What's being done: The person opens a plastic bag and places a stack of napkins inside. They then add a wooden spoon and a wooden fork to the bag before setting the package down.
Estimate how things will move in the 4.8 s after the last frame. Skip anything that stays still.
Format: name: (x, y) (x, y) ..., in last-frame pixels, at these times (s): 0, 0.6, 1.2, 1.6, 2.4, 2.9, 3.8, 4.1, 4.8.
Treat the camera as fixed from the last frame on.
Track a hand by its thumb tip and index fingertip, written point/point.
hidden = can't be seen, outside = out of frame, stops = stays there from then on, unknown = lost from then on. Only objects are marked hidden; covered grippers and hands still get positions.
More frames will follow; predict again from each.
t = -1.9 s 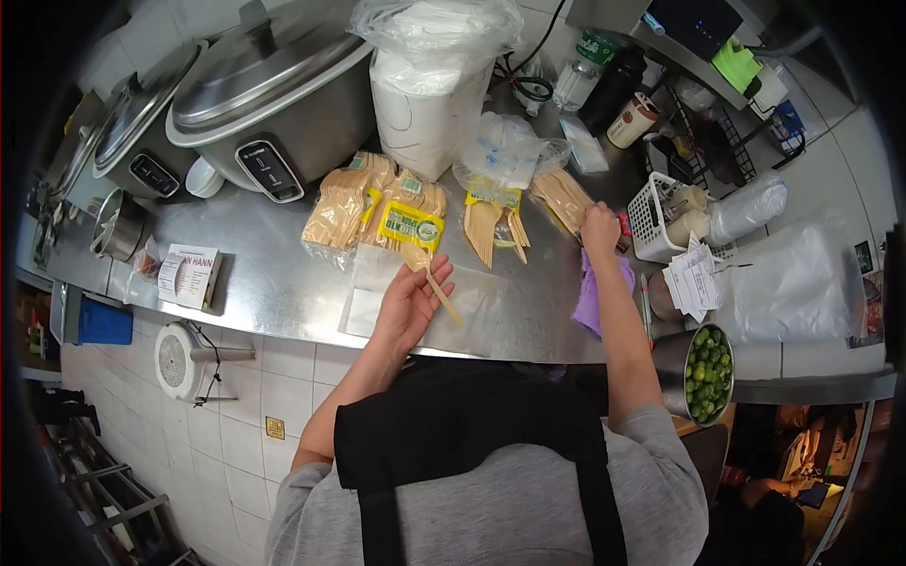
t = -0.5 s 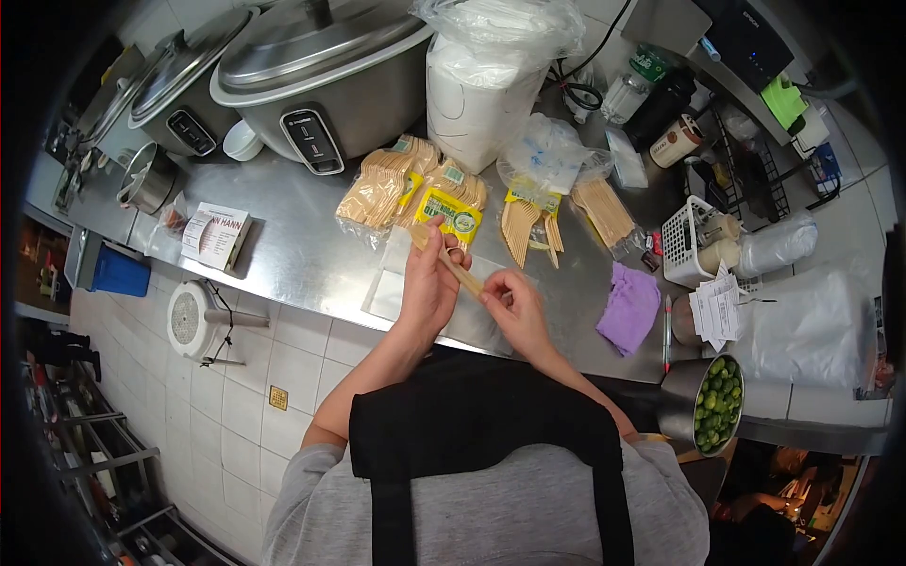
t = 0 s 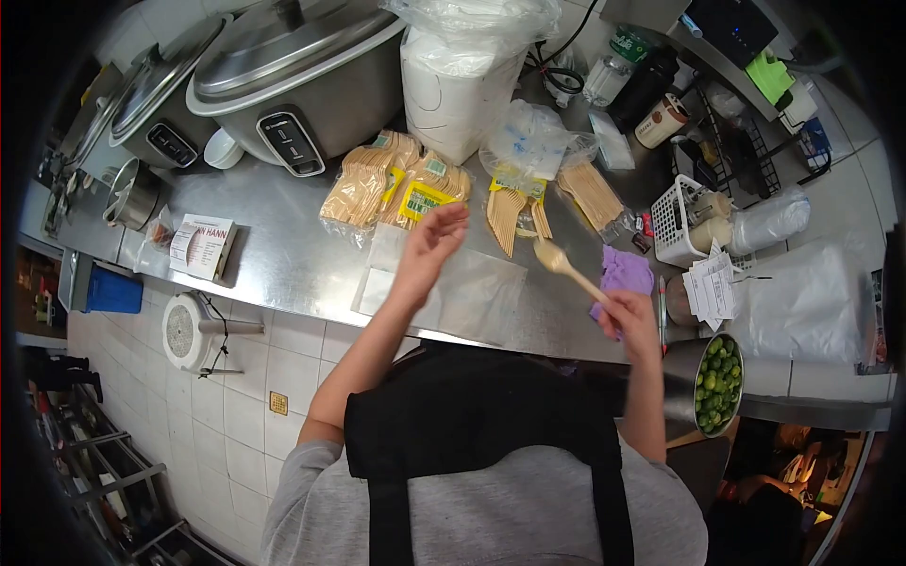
translucent plastic bag: (442, 287) (423, 286) (426, 265) (440, 220) (505, 248) (505, 290) (510, 281) (484, 276) (521, 208)
wooden spoon and fork pair: (573, 273) (472, 273) (440, 284) (448, 254) hidden hidden hidden (468, 303) (525, 260)
left hand: (461, 231)/(463, 207) (462, 244)/(458, 243) (477, 232)/(473, 231) (438, 162)/(437, 169) (436, 257)/(435, 245) (443, 285)/(439, 290) (480, 284)/(494, 261) (444, 289)/(451, 290) (490, 286)/(501, 277)
right hand: (606, 301)/(596, 298) (499, 285)/(492, 288) (479, 286)/(473, 290) (525, 235)/(524, 241) (592, 236)/(593, 235) (568, 279)/(568, 285) (511, 288)/(517, 265) (582, 240)/(582, 237) (536, 197)/(533, 190)

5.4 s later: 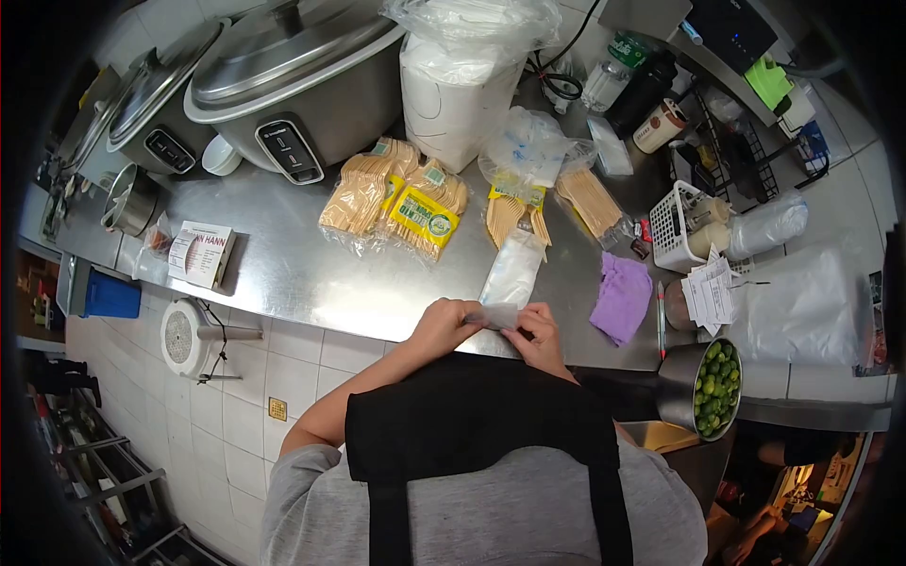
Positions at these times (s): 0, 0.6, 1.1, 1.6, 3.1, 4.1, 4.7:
translucent plastic bag: (510, 280) (504, 290) (488, 282) (482, 277) (458, 258) (468, 271) (474, 273)
left hand: (483, 325)/(484, 316) (470, 271)/(492, 295) (496, 288)/(504, 286) (474, 267)/(487, 269) (445, 246)/(455, 250) (440, 245)/(472, 264) (440, 247)/(472, 257)
right hand: (508, 330)/(508, 325) (517, 307)/(517, 314) (507, 301)/(509, 308) (537, 233)/(531, 231) (798, 100)/(795, 103) (474, 250)/(478, 203) (476, 241)/(476, 225)

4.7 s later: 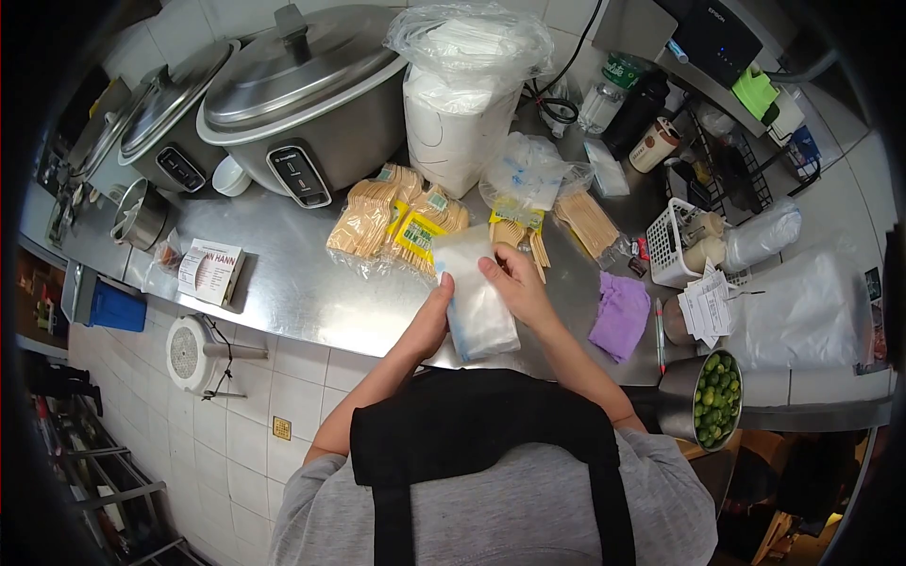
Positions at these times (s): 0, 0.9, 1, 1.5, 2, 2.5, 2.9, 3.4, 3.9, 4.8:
translucent plastic bag: (476, 294) (617, 151) (602, 166) stops
translucent plastic bag: hidden hidden hidden hidden hidden (540, 176) (561, 207) (499, 275) (463, 276) (468, 272)
left hand: (443, 270)/(473, 279) (446, 278)/(458, 269) (439, 281)/(451, 273) (415, 280)/(424, 271) (406, 288)/(414, 274) (438, 287)/(445, 274) (531, 295)/(536, 269) (481, 285)/(490, 294) (451, 279)/(461, 284) (433, 288)/(439, 258)
right hand: (476, 264)/(477, 248) (664, 154)/(658, 153) (663, 167)/(657, 164) (625, 316)/(631, 304) (560, 190)/(568, 194) (554, 191)/(557, 192) (604, 209)/(603, 204) (504, 320)/(505, 312) (478, 274)/(484, 269) (504, 269)/(512, 273)

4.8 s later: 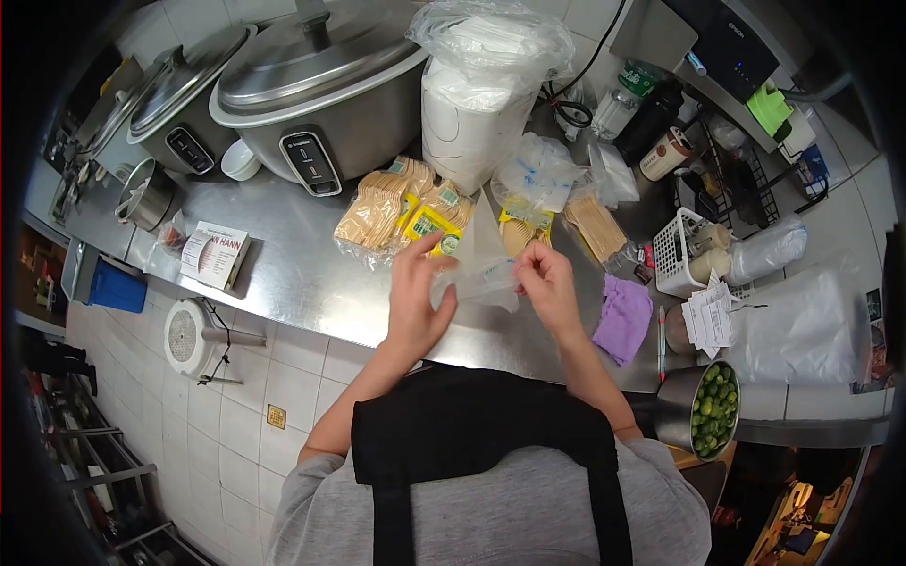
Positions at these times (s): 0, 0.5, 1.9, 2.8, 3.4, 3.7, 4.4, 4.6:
translucent plastic bag: (478, 269) (477, 251) (479, 279) (474, 290) stops
white folded napkin: hidden hidden hidden (471, 41) (477, 37) (471, 32) (443, 176) (458, 171)
white folded napkin: hidden hidden hidden hidden hidden hidden (451, 151) (466, 140)
left hand: (443, 282)/(452, 252) (447, 255)/(471, 233) (464, 346)/(489, 335) (459, 329)/(473, 307) (459, 333)/(472, 310) (459, 329)/(471, 307) (419, 194)/(442, 162) (447, 189)/(459, 163)
right hand: (514, 268)/(522, 272) (528, 278)/(518, 266) (560, 215)/(560, 214) (483, 63)/(493, 51) (488, 51)/(506, 44) (486, 44)/(499, 34) (448, 184)/(451, 181) (460, 178)/(461, 183)

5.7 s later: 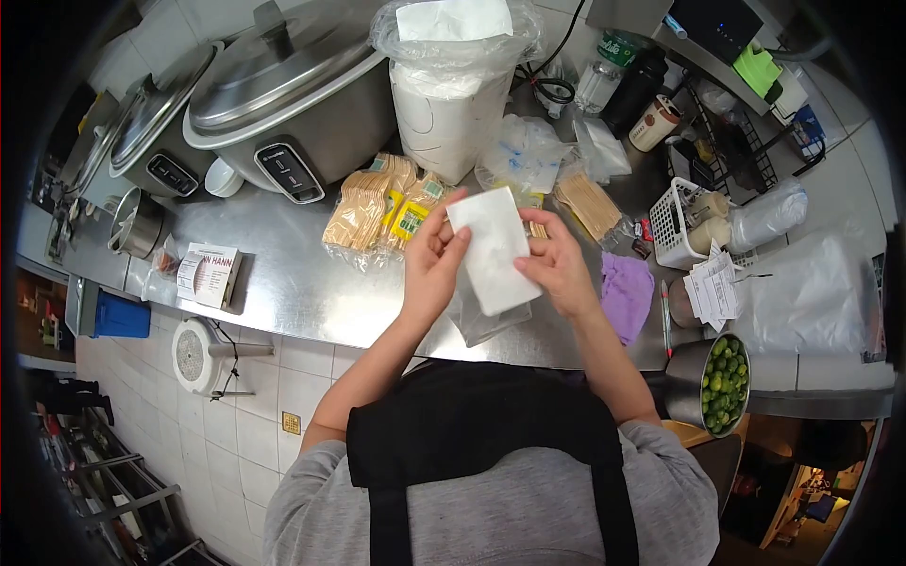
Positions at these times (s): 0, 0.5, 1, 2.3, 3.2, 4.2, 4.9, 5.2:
translucent plastic bag: (481, 304) (468, 279) (508, 234) (503, 296) (490, 297) (508, 308) stops
white folded napkin: (494, 250) (573, 279) (536, 300) (467, 303) (457, 304) (468, 318) stops
wooden spoon: hidden hidden hidden hidden hidden (474, 297) (455, 310) (456, 310)
left hand: (472, 233)/(466, 196) (470, 296)/(491, 276) (521, 272)/(546, 237) (455, 308)/(457, 299) (459, 320)/(468, 307) (476, 270)/(488, 261) (456, 272)/(465, 266) (459, 274)/(467, 267)
right hand: (521, 262)/(530, 209) (598, 292)/(588, 273) (556, 319)/(546, 281) (477, 304)/(469, 275) (507, 332)/(513, 313) (533, 313)/(537, 310) (603, 219)/(605, 218) (602, 224)/(605, 224)

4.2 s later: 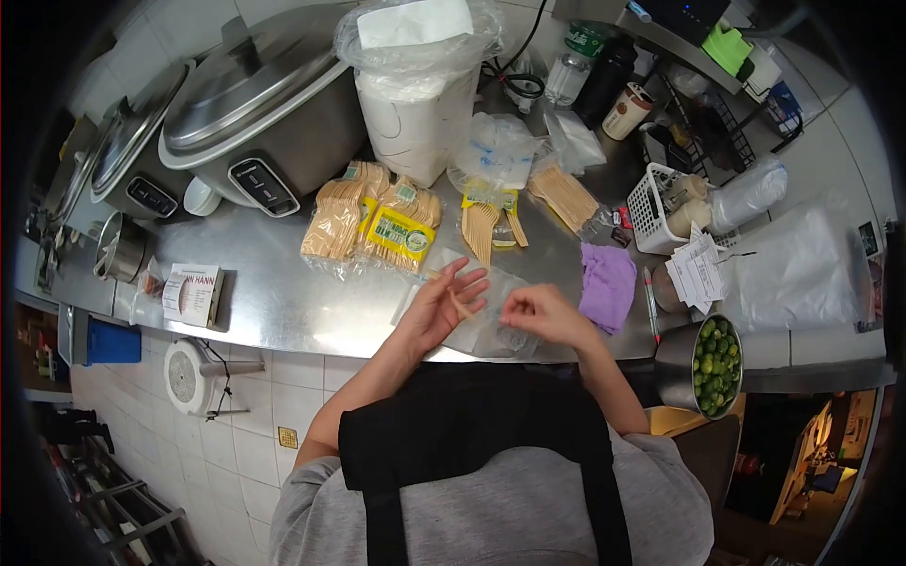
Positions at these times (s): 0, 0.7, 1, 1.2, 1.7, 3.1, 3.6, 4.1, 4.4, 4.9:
wooden spoon: (453, 297) (435, 311) (436, 312) (439, 309) (442, 311) (442, 308) (445, 298) (432, 290) (429, 296) (579, 330)
wooden fork: hidden hidden hidden hidden hidden (570, 169) (552, 158) (436, 281) (432, 296) (582, 330)
left hand: (453, 270)/(465, 261) (433, 274)/(442, 267) (436, 276)/(444, 268) (438, 276)/(445, 268) (441, 281)/(448, 271) (437, 280)/(446, 269) (421, 257)/(445, 253) (387, 239)/(400, 235) (381, 237)/(398, 233) (459, 260)/(463, 250)
right hand: (513, 309)/(517, 306) (579, 210)/(582, 209) (580, 215)/(583, 215) (585, 209)/(586, 209) (582, 223)/(582, 217) (594, 144)/(593, 148) (601, 159)/(592, 158) (463, 315)/(457, 295) (449, 314)/(436, 302) (611, 343)/(606, 351)

